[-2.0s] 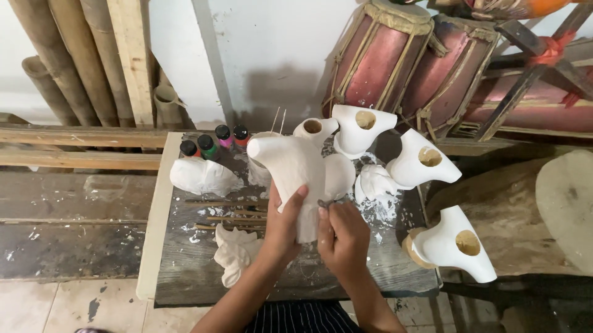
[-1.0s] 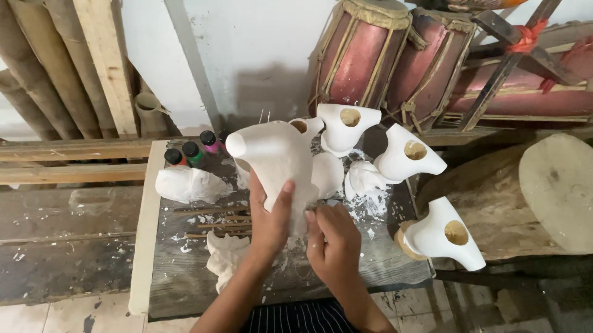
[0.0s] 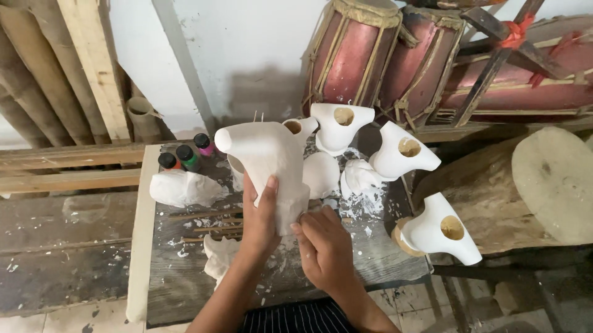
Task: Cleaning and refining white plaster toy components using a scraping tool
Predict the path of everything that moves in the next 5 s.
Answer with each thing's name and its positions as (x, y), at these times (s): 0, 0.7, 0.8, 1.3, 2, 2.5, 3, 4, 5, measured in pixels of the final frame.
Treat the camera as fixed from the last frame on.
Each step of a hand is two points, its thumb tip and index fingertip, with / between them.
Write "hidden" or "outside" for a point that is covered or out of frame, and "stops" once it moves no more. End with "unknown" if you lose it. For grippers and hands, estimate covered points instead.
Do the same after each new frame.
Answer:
white plaster puppet torso: (273, 171) (277, 175) (275, 171) (281, 179) (252, 193) (254, 204) (258, 212) (308, 232) (287, 231)
small piece of sandpaper: (297, 223) (302, 215) (297, 227) (339, 216) (356, 221) (350, 222) (338, 224) hidden hidden
left hand: (271, 179)/(266, 156) (275, 181)/(274, 156) (269, 175)/(267, 150) (249, 161)/(297, 175) (275, 219)/(274, 188) (281, 226)/(266, 192) (301, 234)/(281, 193) (253, 236)/(277, 216) (303, 245)/(287, 198)
right hand: (297, 224)/(304, 237) (304, 216)/(303, 232) (297, 231)/(296, 230) (347, 217)/(338, 205) (353, 228)/(350, 217) (348, 225)/(345, 213) (341, 226)/(339, 210) (356, 221)/(339, 205) (295, 218)/(290, 200)

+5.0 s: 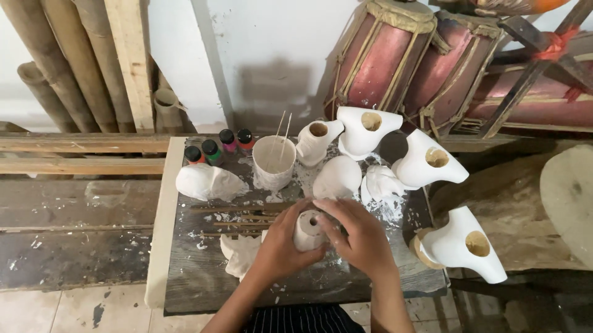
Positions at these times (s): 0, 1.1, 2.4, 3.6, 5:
small piece of sandpaper: hidden (326, 210) (322, 219) (337, 199) hidden
left hand: (324, 248)/(311, 200) (322, 238)/(313, 210) (305, 204)/(303, 193) (314, 199)/(319, 195) (303, 193)/(311, 186)
right hand: (320, 220)/(316, 202) (329, 236)/(321, 218) (324, 245)/(317, 226) (338, 228)/(335, 212) (385, 206)/(380, 186)

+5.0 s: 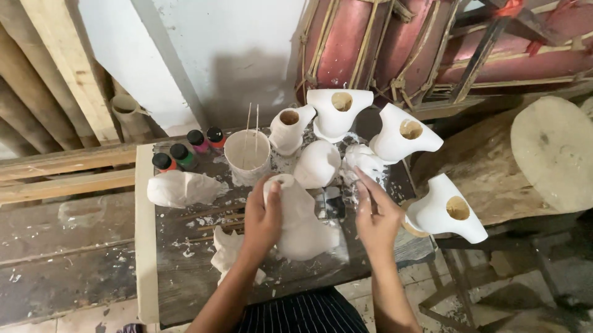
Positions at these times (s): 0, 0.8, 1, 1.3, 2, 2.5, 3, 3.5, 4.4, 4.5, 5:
white plaster puppet torso: (298, 222) (298, 215) (314, 215) (315, 215) (291, 195) (277, 201) (205, 215) (187, 202) (182, 184) (178, 184) (186, 173)
left hand: (280, 187)/(288, 178) (234, 215)/(249, 200) (285, 229)/(277, 208) (315, 269)/(305, 223) (302, 242)/(284, 205) (296, 245)/(277, 209) (208, 265)/(202, 207) (230, 253)/(182, 193) (224, 218)/(171, 181) (222, 213)/(178, 178) (227, 203)/(174, 170)
right hand: (365, 186)/(357, 168) (322, 241)/(337, 196) (341, 233)/(350, 187) (317, 219)/(315, 181) (355, 167)/(345, 141) (349, 160)/(337, 139) (271, 136)/(266, 122) (266, 161)/(265, 163) (264, 132)/(259, 124) (264, 132)/(259, 126) (255, 171)/(267, 166)

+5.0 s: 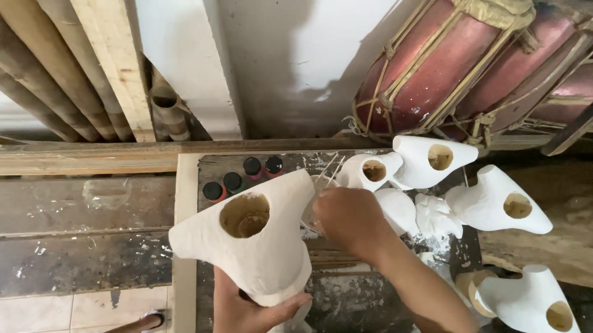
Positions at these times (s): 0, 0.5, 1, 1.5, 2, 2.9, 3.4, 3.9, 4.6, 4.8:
white plaster puppet torso: (255, 242) (255, 237) (276, 254) (314, 273) (328, 282) (329, 286) (330, 276) (329, 273) (345, 293) (338, 286)
thin paintbrush: hidden hidden hidden (473, 299) (428, 309) (424, 314) (422, 285) (424, 292) (427, 275) (420, 313)
left hand: (305, 294)/(239, 231) (289, 307)/(240, 227) outside/(263, 247) outside/(302, 261) outside/(318, 272) outside/(316, 271) (371, 329)/(300, 259) (368, 322)/(300, 255) outside/(332, 270) outside/(327, 266)
right hand: (319, 223)/(334, 221) (316, 194)/(323, 201) (326, 205)/(322, 215) (546, 317)/(517, 309) (497, 329)/(472, 311) outside/(460, 316) (481, 310)/(462, 285) (480, 311)/(459, 288) (490, 292)/(462, 278) (478, 329)/(452, 311)

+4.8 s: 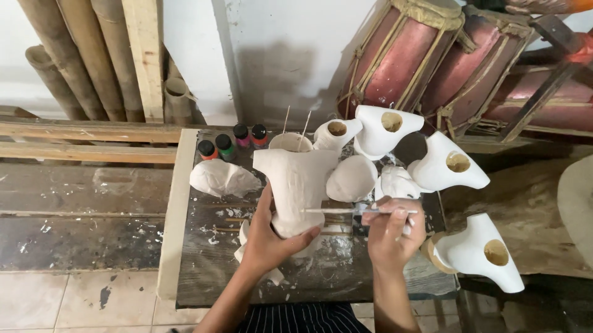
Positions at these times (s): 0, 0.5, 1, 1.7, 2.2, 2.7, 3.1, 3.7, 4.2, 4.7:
white plaster puppet torso: (296, 190) (298, 193) (300, 191) (297, 191) (290, 188) (295, 194) (255, 176) (236, 175) (266, 177) (294, 191)
thin paintbrush: (359, 211) (367, 194) (368, 190) (360, 198) (357, 202) (359, 195) (347, 157) (310, 136) (377, 170) (363, 166)
left hand: (315, 230)/(289, 180) (322, 236)/(293, 180) (320, 234)/(287, 175) (322, 230)/(280, 170) (316, 230)/(276, 170) (307, 234)/(290, 184) (286, 218)/(248, 165) (271, 214)/(226, 162) (289, 215)/(258, 164) (303, 233)/(289, 189)
right hand: (400, 213)/(386, 211) (413, 195)/(393, 196) (412, 192)/(392, 195) (406, 191)/(386, 196) (400, 194)/(379, 198) (404, 186)/(384, 190) (371, 152)/(355, 157) (291, 156)/(290, 159) (427, 167)/(408, 168) (412, 166)/(391, 168)

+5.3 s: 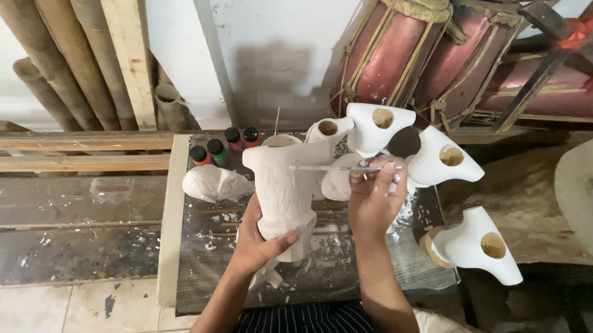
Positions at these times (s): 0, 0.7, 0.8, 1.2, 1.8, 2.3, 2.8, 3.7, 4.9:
thin paintbrush: (347, 167) (352, 183) (348, 189) (341, 196) (346, 165) (348, 175) (355, 166) (358, 172) (350, 185)
left hand: (296, 237)/(279, 192) (293, 231)/(279, 187) (294, 234)/(280, 189) (299, 232)/(282, 186) (301, 241)/(279, 185) (302, 239)/(276, 175) (305, 241)/(275, 182) (301, 245)/(272, 182) (304, 240)/(269, 184)
right hand: (394, 166)/(375, 169) (394, 175)/(376, 180) (395, 175)/(378, 182) (391, 177)/(370, 183) (393, 166)/(376, 170) (397, 169)/(379, 173) (399, 166)/(380, 170) (402, 169)/(383, 172) (403, 171)/(383, 177)

